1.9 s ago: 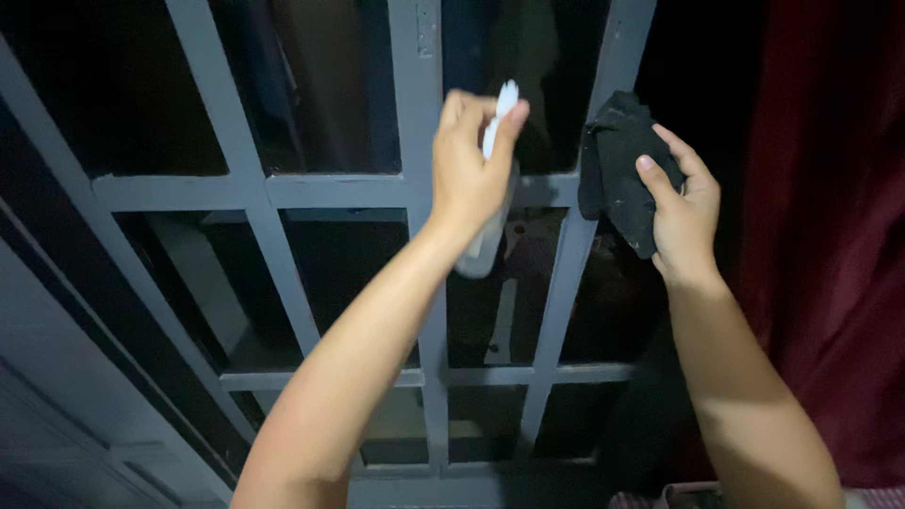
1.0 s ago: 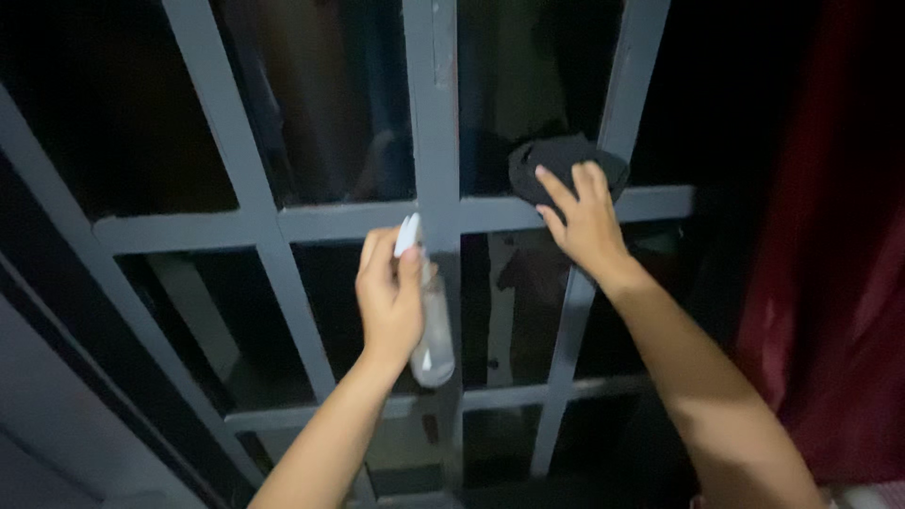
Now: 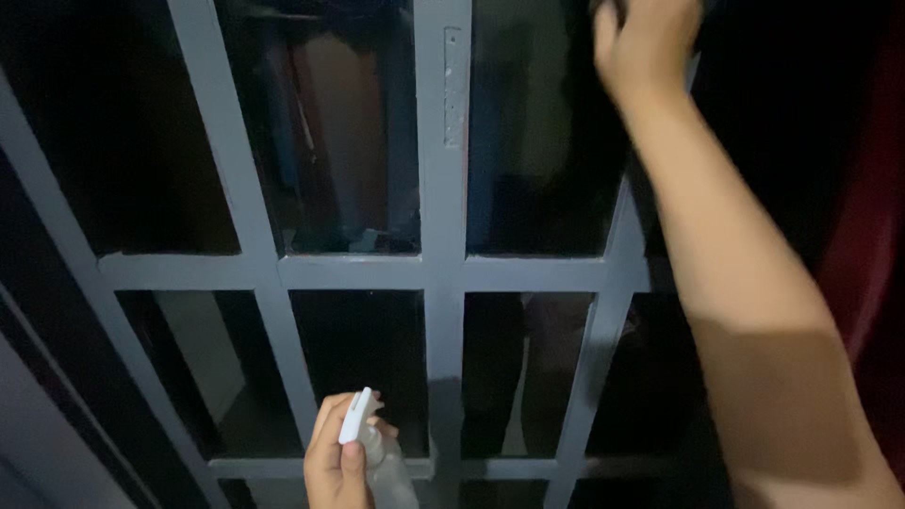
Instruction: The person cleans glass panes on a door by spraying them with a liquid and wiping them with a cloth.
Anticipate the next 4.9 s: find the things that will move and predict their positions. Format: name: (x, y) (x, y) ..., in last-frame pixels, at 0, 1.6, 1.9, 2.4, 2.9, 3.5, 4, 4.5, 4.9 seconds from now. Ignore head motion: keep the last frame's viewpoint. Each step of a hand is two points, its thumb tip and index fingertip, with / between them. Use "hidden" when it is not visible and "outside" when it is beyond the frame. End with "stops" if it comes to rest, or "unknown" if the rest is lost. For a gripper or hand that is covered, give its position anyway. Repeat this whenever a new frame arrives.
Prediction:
clear spray bottle with white trigger: (379, 458) (370, 466) (394, 468) (392, 486) (364, 496) (406, 493) outside outside outside
dark gray cloth: (605, 9) (484, 15) (522, 134) (514, 225) (676, 36) (509, 241) (595, 232) (606, 267) (581, 291)
left hand: (348, 423)/(371, 397) (340, 442)/(366, 416) (359, 439)/(391, 409) (361, 457)/(387, 425) (329, 472)/(357, 442) (373, 464)/(401, 436) (351, 479)/(377, 447) (343, 488)/(370, 455) (350, 482)/(381, 453)
right hand: (606, 36)/outside (516, 44)/(485, 8) (505, 183)/(474, 161) (511, 260)/(478, 247) (591, 32)/(591, 20) (501, 282)/(475, 255) (554, 268)/(566, 259) (586, 267)/(601, 251) (563, 271)/(558, 260)

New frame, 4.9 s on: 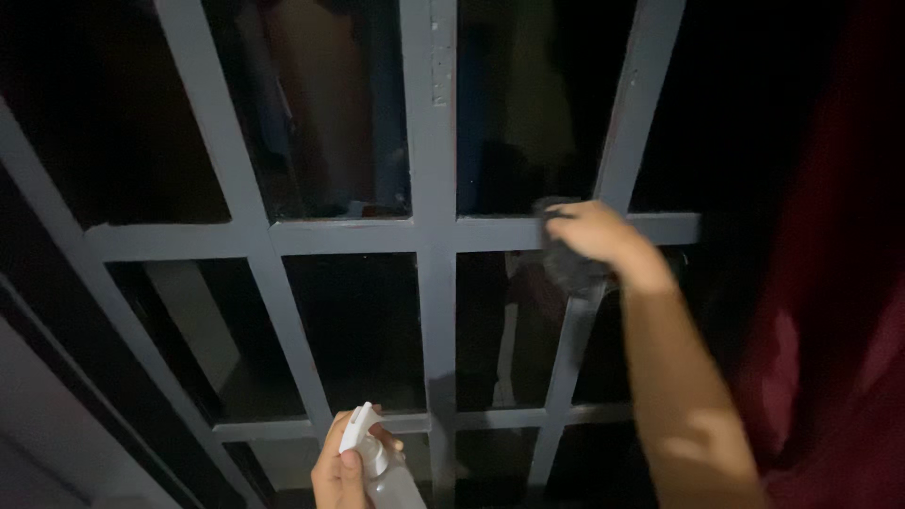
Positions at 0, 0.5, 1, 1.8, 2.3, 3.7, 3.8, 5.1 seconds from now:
clear spray bottle with white trigger: (379, 465) (358, 463) (366, 463) (409, 466) (370, 465) (349, 469) (354, 467) (347, 470)
dark gray cloth: (573, 252) (507, 254) (519, 254) (566, 263) (645, 70) hidden hidden hidden
left hand: (348, 440)/(377, 413) (324, 440)/(351, 413) (338, 438)/(362, 413) (383, 436)/(405, 411) (342, 444)/(369, 416) (317, 446)/(342, 418) (323, 443)/(347, 416) (316, 454)/(338, 423)
right hand: (554, 231)/(550, 221) (491, 239)/(490, 206) (501, 258)/(491, 211) (551, 259)/(575, 213) (631, 72)/outside outside (527, 31)/outside unknown

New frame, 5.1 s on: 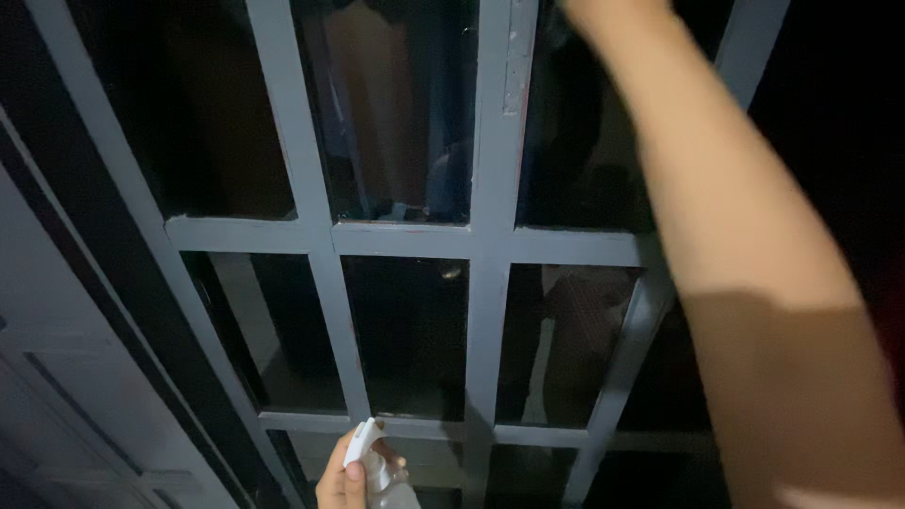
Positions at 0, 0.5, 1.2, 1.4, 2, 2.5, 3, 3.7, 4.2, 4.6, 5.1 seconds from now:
clear spray bottle with white trigger: (380, 474) (406, 478) (401, 476) (403, 479) (441, 480) (437, 477) (429, 470) (433, 453) (434, 457) (453, 459) (479, 460)
dark gray cloth: hidden (503, 204) (732, 85) (725, 88) (690, 236) (642, 264) (611, 226) (505, 266) (612, 289) (581, 365) (894, 284)
left hand: (353, 454)/(373, 426) (383, 449)/(403, 427) (378, 450)/(398, 427) (378, 450)/(397, 426) (419, 446)/(437, 424) (415, 446)/(432, 424) (407, 443)/(424, 422) (417, 430)/(434, 414) (415, 431)/(430, 410) (438, 431)/(451, 410) (471, 417)/(480, 398)

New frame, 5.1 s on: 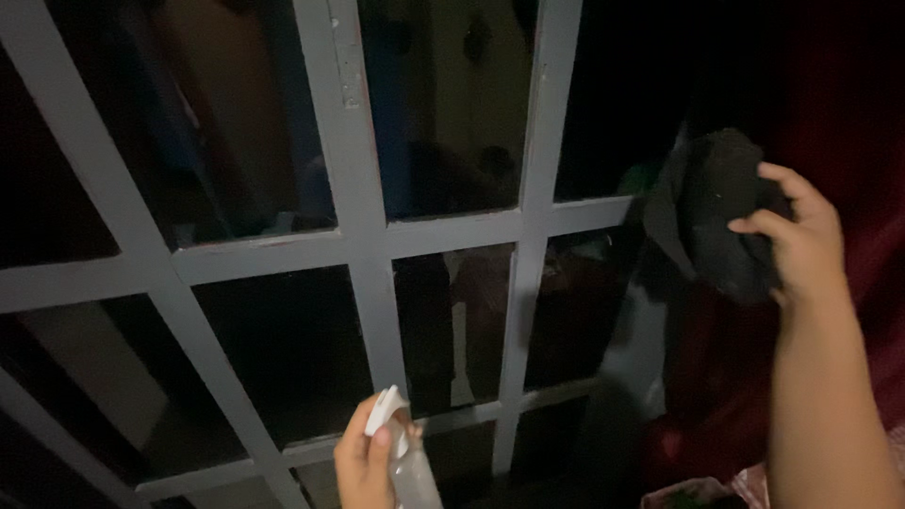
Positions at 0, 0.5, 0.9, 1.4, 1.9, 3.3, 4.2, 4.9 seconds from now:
clear spray bottle with white trigger: (403, 455) (506, 396) (575, 339) (581, 344) (551, 406) (486, 458) (457, 476) (412, 484)
dark gray cloth: (718, 215) (671, 261) (689, 255) (687, 265) (661, 260) (583, 254) (592, 271) (604, 349)
left hand: (387, 415)/(397, 393) (522, 367)/(506, 349) (600, 328)/(574, 307) (606, 334)/(580, 321) (576, 385)/(553, 371) (489, 432)/(481, 415) (458, 452)/(453, 433) (411, 465)/(408, 444)
right hand: (729, 229)/(741, 174) (681, 256)/(680, 224) (703, 253)/(703, 224) (703, 261)/(700, 237) (670, 268)/(670, 241) (569, 285)/(562, 259) (591, 297)/(585, 273) (593, 345)/(619, 328)

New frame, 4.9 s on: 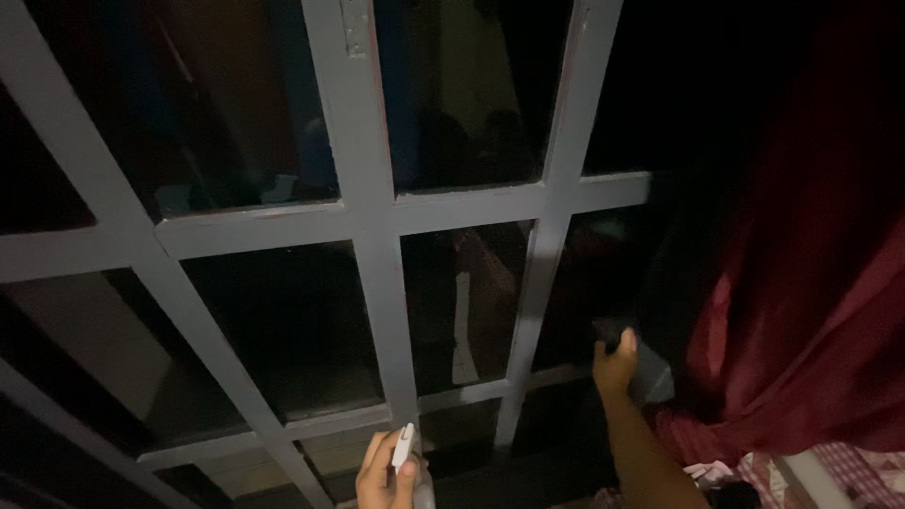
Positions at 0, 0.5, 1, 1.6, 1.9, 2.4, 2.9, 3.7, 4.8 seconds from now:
clear spray bottle with white trigger: (413, 471) (414, 468) (419, 480) (426, 504) outside (424, 505) (430, 494) (405, 484) (388, 465)
dark gray cloth: (611, 336) (558, 369) (591, 251) (572, 338) (562, 367) (622, 258) (600, 265) (559, 361) (460, 290)
left hand: (413, 452)/(409, 429) (413, 444)/(410, 427) (418, 459)/(410, 437) (422, 484)/(415, 455) (424, 493)/(414, 459) (420, 488)/(413, 458) (421, 477)/(416, 448) (398, 465)/(396, 436) (383, 448)/(382, 423)
right hand: (599, 333)/(626, 316) (558, 360)/(579, 348) (579, 254)/(597, 234) (557, 344)/(568, 323) (551, 370)/(559, 349) (626, 248)/(643, 226) (571, 262)/(585, 229) (546, 353)/(562, 325) (432, 307)/(437, 269)

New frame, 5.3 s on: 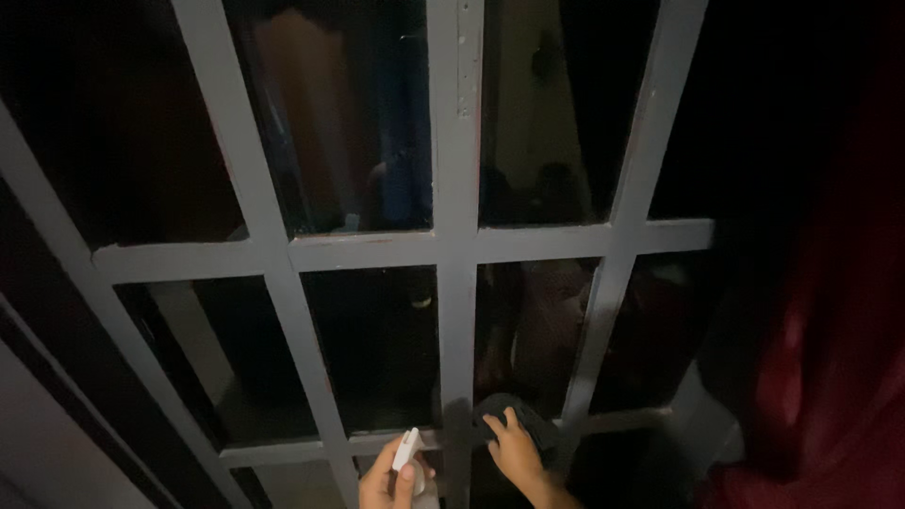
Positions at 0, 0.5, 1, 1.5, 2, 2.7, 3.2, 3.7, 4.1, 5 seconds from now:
clear spray bottle with white trigger: (417, 472) (481, 466) (516, 432) (480, 485) (436, 475) (450, 452) (452, 438) (450, 422) (446, 414) (430, 431)
dark gray cloth: (512, 423) (571, 341) (601, 380) (595, 315) (520, 359) (512, 303) (511, 327) (503, 356) (509, 290) (512, 292)
left hand: (411, 452)/(414, 434) (483, 419)/(485, 402) (529, 378)/(520, 374) (486, 442)/(480, 433) (439, 440)/(424, 413) (429, 413)/(435, 378) (450, 386)/(445, 365) (430, 370)/(432, 354) (417, 363)/(419, 347) (398, 379)/(399, 364)
right hand: (490, 441)/(485, 411) (559, 348)/(571, 321) (593, 381)/(613, 356) (578, 322)/(597, 295) (498, 377)/(502, 351) (507, 317)/(508, 292) (485, 346)/(494, 318) (497, 368)/(495, 343) (481, 301)/(499, 274) (494, 306)/(500, 280)

